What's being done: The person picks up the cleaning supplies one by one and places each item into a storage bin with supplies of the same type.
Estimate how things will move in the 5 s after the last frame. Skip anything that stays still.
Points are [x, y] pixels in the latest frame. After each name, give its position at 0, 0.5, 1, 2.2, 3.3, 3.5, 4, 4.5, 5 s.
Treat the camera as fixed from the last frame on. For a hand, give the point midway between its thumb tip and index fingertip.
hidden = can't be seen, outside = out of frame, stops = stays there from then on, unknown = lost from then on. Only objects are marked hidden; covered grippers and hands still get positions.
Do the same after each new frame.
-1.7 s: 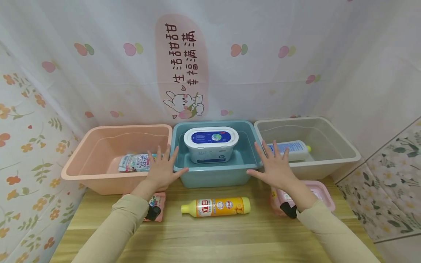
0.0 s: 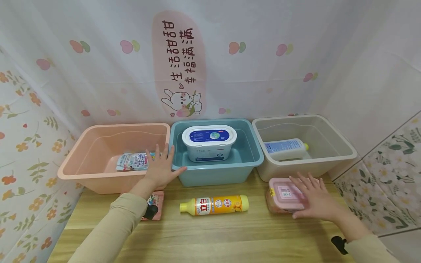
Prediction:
pink-lidded laundry pod box: [295, 196] [295, 196] [295, 194] [298, 195] [291, 197] [290, 190] [283, 184] [274, 177] [262, 162]
right hand: [294, 195] [288, 199] [288, 199] [287, 201] [281, 197] [279, 193] [273, 186] [263, 178] [252, 163]

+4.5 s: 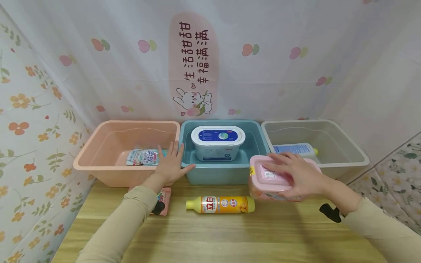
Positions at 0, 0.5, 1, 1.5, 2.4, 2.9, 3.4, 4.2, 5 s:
pink-lidded laundry pod box: [285, 177] [274, 161] [257, 145] [246, 140] [230, 143] [224, 145] [222, 148] [221, 151] [220, 155]
right hand: [272, 180] [261, 164] [246, 149] [234, 142] [218, 145] [212, 148] [210, 152] [210, 156] [215, 155]

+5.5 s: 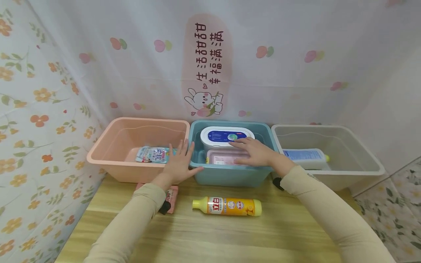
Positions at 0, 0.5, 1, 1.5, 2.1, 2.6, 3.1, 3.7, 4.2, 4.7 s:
pink detergent pouch: [167, 196] [167, 196] [167, 196] [167, 196] [167, 196] [162, 196] [162, 196] [153, 194] [152, 188] [153, 180]
left hand: [200, 155] [192, 175] [174, 189] [163, 199] [162, 201] [163, 207] [165, 206] [161, 202] [159, 199] [154, 195]
right hand: [234, 153] [256, 157] [274, 165] [275, 171] stops

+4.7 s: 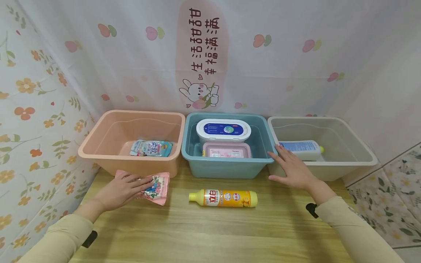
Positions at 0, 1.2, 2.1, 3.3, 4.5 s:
pink detergent pouch: [143, 186] [131, 171] [131, 148] [140, 139] [146, 142]
left hand: [149, 190] [136, 175] [138, 151] [146, 141] [152, 146]

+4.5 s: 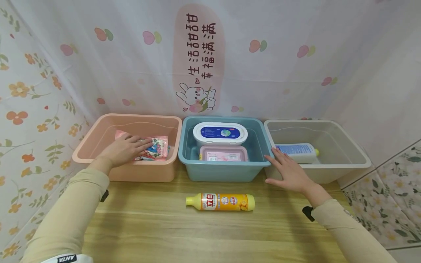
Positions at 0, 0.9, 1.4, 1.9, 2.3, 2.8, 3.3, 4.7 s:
pink detergent pouch: [142, 145] [141, 157] stops
left hand: [148, 150] [152, 145] [166, 149] [182, 150] [189, 156] stops

